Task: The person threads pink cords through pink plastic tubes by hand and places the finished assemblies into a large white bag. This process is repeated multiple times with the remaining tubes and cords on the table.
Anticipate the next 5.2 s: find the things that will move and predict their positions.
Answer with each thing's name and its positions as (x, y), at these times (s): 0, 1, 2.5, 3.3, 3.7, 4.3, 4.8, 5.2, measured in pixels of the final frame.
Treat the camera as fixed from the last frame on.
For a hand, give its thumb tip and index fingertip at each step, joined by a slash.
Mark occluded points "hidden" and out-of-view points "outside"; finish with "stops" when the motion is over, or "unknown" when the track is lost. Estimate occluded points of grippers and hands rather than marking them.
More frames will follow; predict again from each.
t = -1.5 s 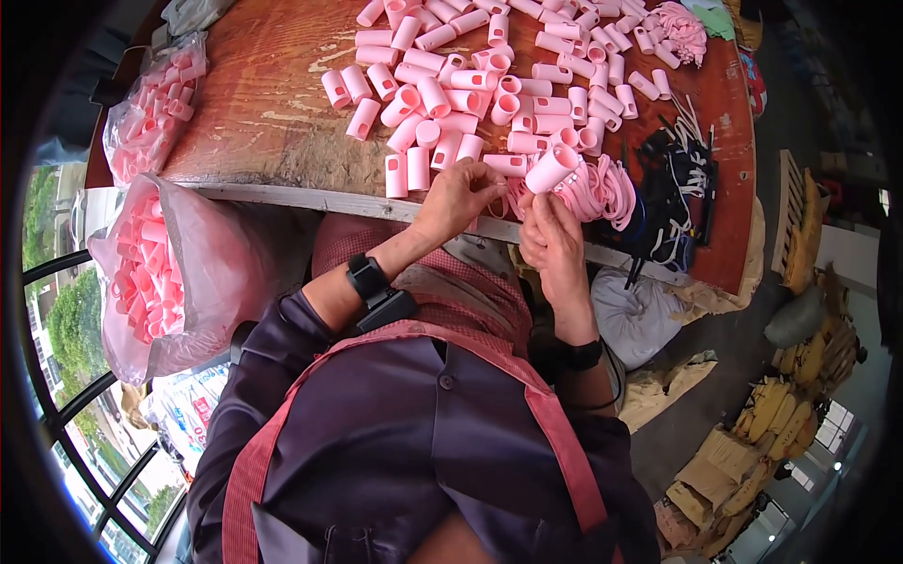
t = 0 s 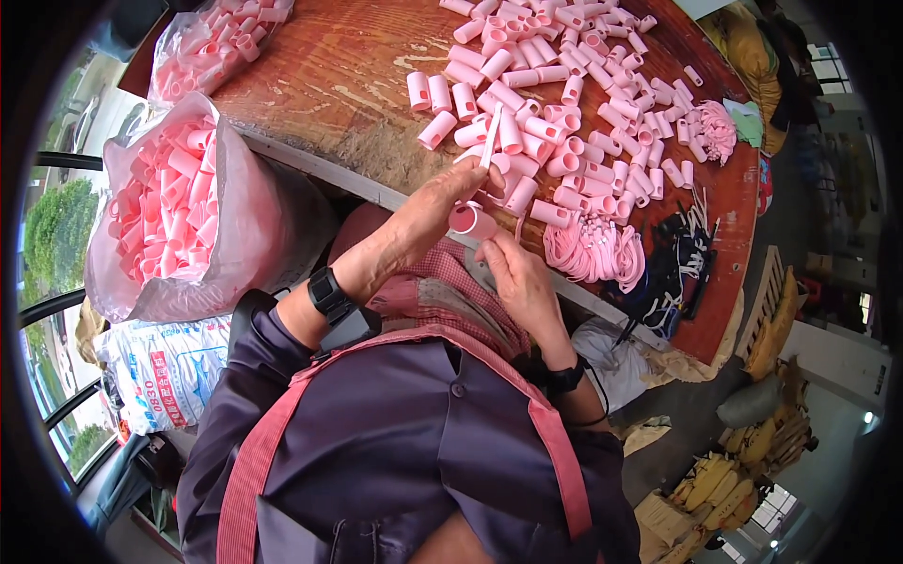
pink plastic tube: (473, 221) (256, 133) hidden hidden hidden hidden hidden hidden
pink plastic tube: (460, 190) (460, 190) (470, 173) (529, 221) (574, 228) (574, 194) (504, 199) (477, 208)
pink cord: (490, 141) (307, 166) hidden hidden hidden hidden hidden hidden
pink cord: (519, 227) (519, 227) (519, 227) (526, 221) (529, 218) (521, 219) (474, 181) (462, 190)
left hand: (477, 165)/(496, 178) (237, 60)/(244, 48) (466, 143)/(483, 137) (504, 225)/(498, 218) (514, 224)/(507, 221) (493, 225)/(491, 242) (450, 145)/(466, 162) (456, 159)/(473, 174)
right hand: (494, 241)/(493, 251) (520, 228)/(504, 251) unknown

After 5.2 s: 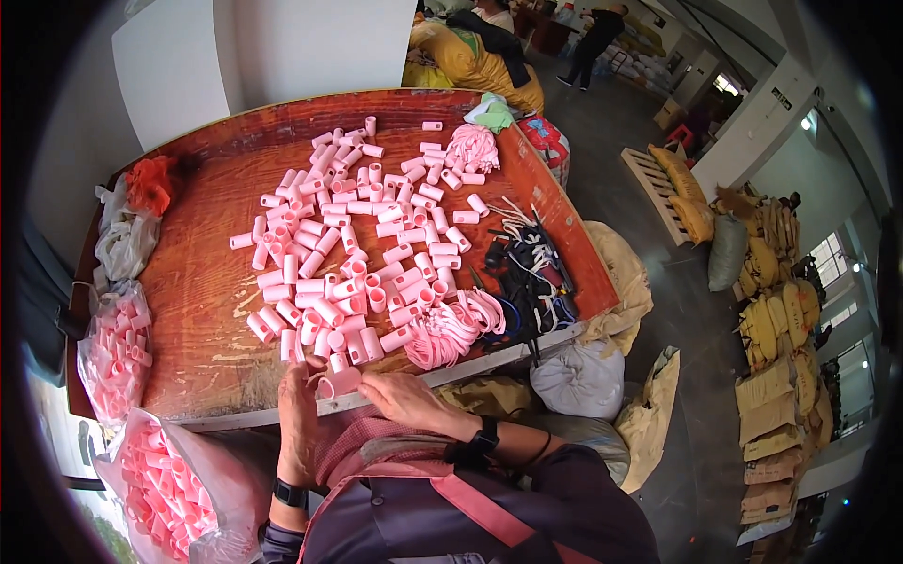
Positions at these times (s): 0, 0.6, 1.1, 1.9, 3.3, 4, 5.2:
pink plastic tube: (339, 382) (339, 380) (340, 379) (251, 388) hidden hidden hidden
pink plastic tube: (341, 371) (341, 371) (341, 371) (341, 371) (338, 368) (320, 366) (425, 334)
pink cord: (316, 381) (329, 360) (305, 346) (293, 375) hidden hidden hidden
thin metal threading hook: hidden hidden hidden hidden (389, 381) (354, 386) hidden
left hand: (299, 365)/(317, 365) (306, 364)/(325, 368) (304, 354)/(313, 349) (201, 354)/(224, 351) (336, 372)/(319, 366) (303, 345)/(327, 341) (409, 355)/(412, 351)
right hand: (359, 393)/(367, 389) (363, 388)/(369, 385) (359, 397)/(360, 394) (352, 386)/(357, 408) (396, 380)/(403, 398) (382, 402)/(384, 420) (430, 351)/(430, 358)

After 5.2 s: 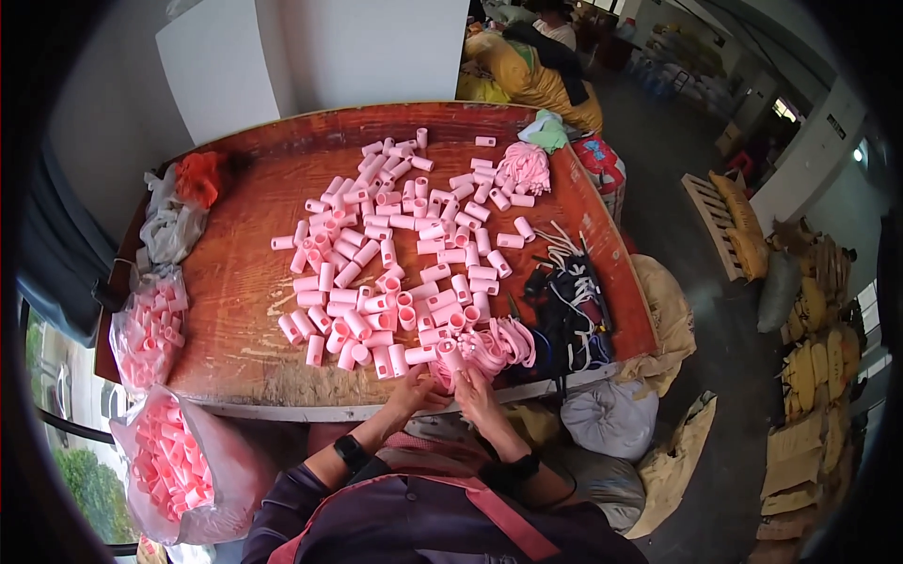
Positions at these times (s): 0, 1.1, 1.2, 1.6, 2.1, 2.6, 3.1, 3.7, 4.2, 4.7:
pink plastic tube: (451, 357) (411, 349) (404, 347) (365, 336) (363, 330) (338, 402) (282, 363) hidden hidden hidden
pink cord: hidden (383, 360) (374, 359) (369, 363) (363, 364) (333, 362) (316, 385) hidden hidden hidden
small bunch of pink cords: (443, 375) (410, 371) stops
thin metal threading hook: hidden hidden hidden hidden hidden hidden hidden hidden (374, 378) (356, 372)
left hand: (434, 375)/(439, 370) (382, 361)/(381, 359) (374, 358)/(375, 355) (371, 370)/(369, 360) (358, 383)/(367, 387) (333, 362)/(348, 364) (269, 338)/(284, 332) (149, 397)/(138, 393) (331, 354)/(320, 333) (311, 349)/(297, 332)
right hand: (455, 374)/(454, 381) (419, 365)/(409, 370) (410, 366)/(402, 369) (374, 361)/(378, 358) (378, 356)/(382, 359) (378, 408)/(390, 413) (377, 418)/(388, 435) (373, 390)/(378, 410) (388, 390)/(387, 411) (369, 393)/(371, 412)

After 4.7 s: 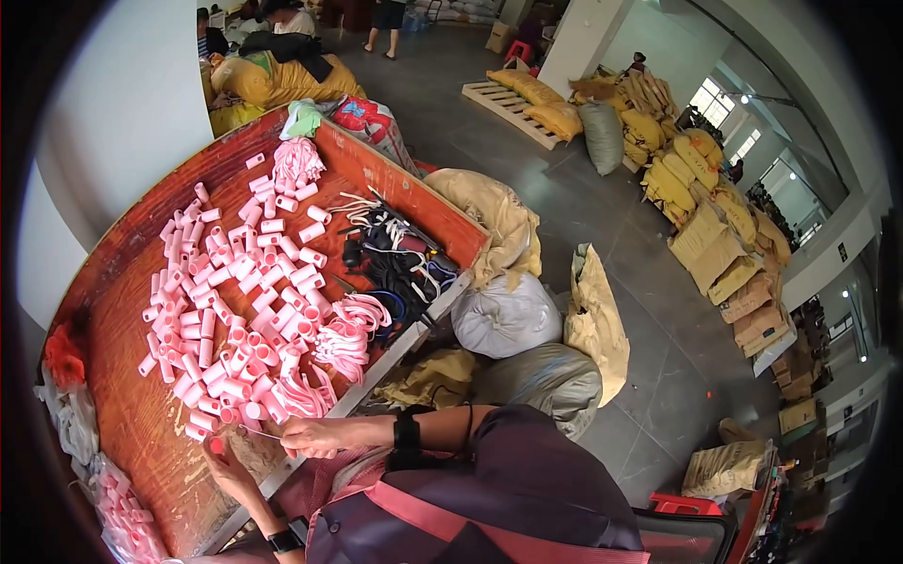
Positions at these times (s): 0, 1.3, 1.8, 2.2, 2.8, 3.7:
pink plastic tube: (217, 448) (263, 425) (298, 380) (275, 364) (248, 354) (269, 447)
pink cord: hidden hidden hidden (266, 386) (255, 387) (247, 439)
thin metal threading hook: (261, 433) (296, 426) (316, 398) hidden hidden hidden
left hand: (225, 444)/(206, 437) (257, 418)/(266, 409) (286, 381)/(275, 386) (274, 389)/(272, 388) (260, 394)/(255, 392) (232, 439)/(243, 429)
right hand: (282, 442)/(298, 457) (305, 431)/(315, 444) (316, 390)/(322, 406) (291, 380)/(295, 392) (259, 382)/(265, 381) (290, 442)/(295, 435)

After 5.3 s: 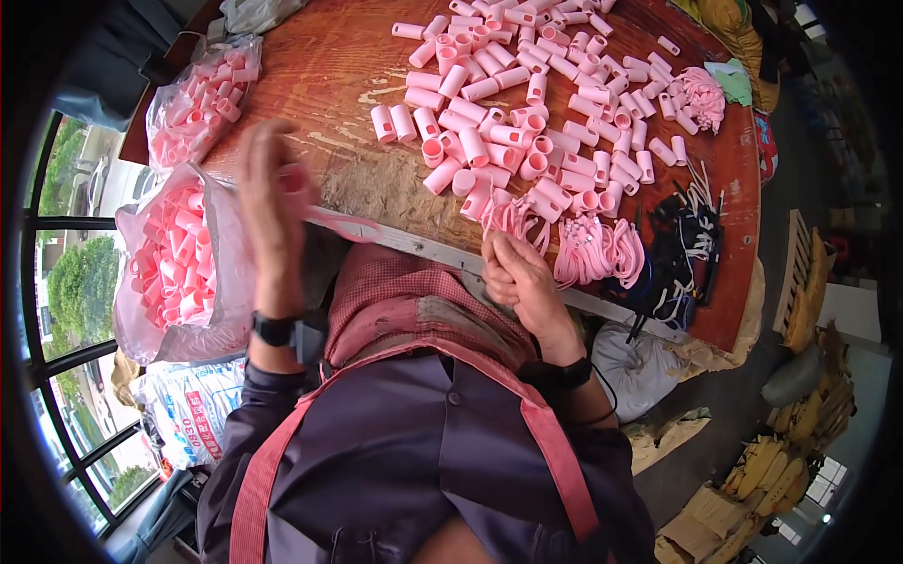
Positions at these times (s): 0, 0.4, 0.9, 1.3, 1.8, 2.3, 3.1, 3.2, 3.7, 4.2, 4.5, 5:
pink plastic tube: (442, 175) (442, 175) (435, 189) (424, 193) (435, 189) (497, 220) (542, 179) (547, 172) (439, 220) (416, 233) (413, 214) (431, 228)
pink cord: hidden hidden hidden hidden hidden hidden (500, 201) (492, 210) (419, 156) (410, 149) (409, 141) (438, 150)
thin metal threading hook: (491, 214) (489, 215) (482, 237) (454, 239) (459, 241) (487, 249) (530, 221) (535, 213) (496, 231) (457, 249) (434, 260) (444, 266)
left hand: (301, 136)/(314, 133) (444, 193)/(434, 166) (434, 198)/(438, 179) (425, 169)/(450, 171) (431, 164)/(453, 165) (480, 197)/(496, 189) (502, 222)/(503, 202) (486, 224)/(487, 209) (420, 181)/(443, 188) (401, 166)/(429, 171) (385, 140)/(422, 140) (403, 147)/(446, 142)
right hand: (496, 240)/(486, 267) (499, 240)/(482, 259) (490, 251)/(476, 269) (469, 270)/(459, 292) (470, 270)/(460, 290) (500, 247)/(488, 264) (513, 209)/(507, 208) (510, 202)/(504, 203) (469, 240)/(474, 240) (435, 265)/(434, 290) (450, 258)/(452, 286) (467, 267)/(470, 299)

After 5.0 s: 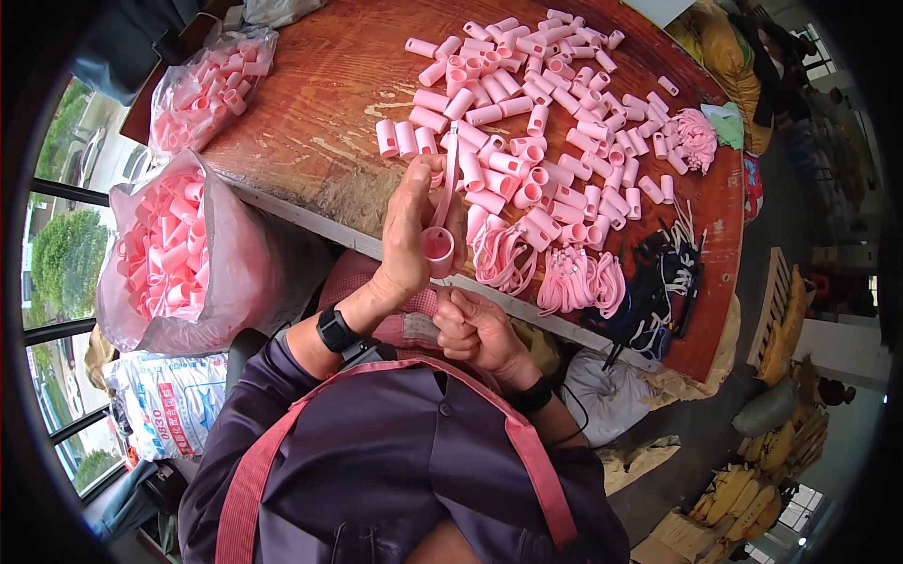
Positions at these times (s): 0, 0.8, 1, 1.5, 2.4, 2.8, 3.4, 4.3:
pink plastic tube: (437, 251) (440, 248) (434, 251) (383, 179) hidden hidden hidden hidden
pink plastic tube: (434, 174) (434, 174) (434, 174) (434, 174) (434, 174) (437, 175) (424, 197) (465, 227)
pink cord: (449, 176) (465, 165) (445, 203) (390, 231) hidden hidden hidden hidden
thin metal threading hook: (439, 286) (438, 290) (438, 291) (438, 294) (447, 249) hidden hidden (466, 292)
left hand: (418, 170)/(456, 169) (422, 165)/(458, 168) (412, 160)/(454, 168) (346, 92)/(369, 87) (338, 173)/(328, 155) (439, 182)/(431, 162) (404, 177)/(424, 174) (449, 188)/(480, 203)
right hand: (460, 289)/(460, 320) (454, 278)/(461, 309) (457, 284)/(468, 315) (453, 298)/(460, 329) (452, 265)/(425, 273) (468, 274)/(445, 285) (457, 275)/(436, 289) (478, 307)/(466, 327)

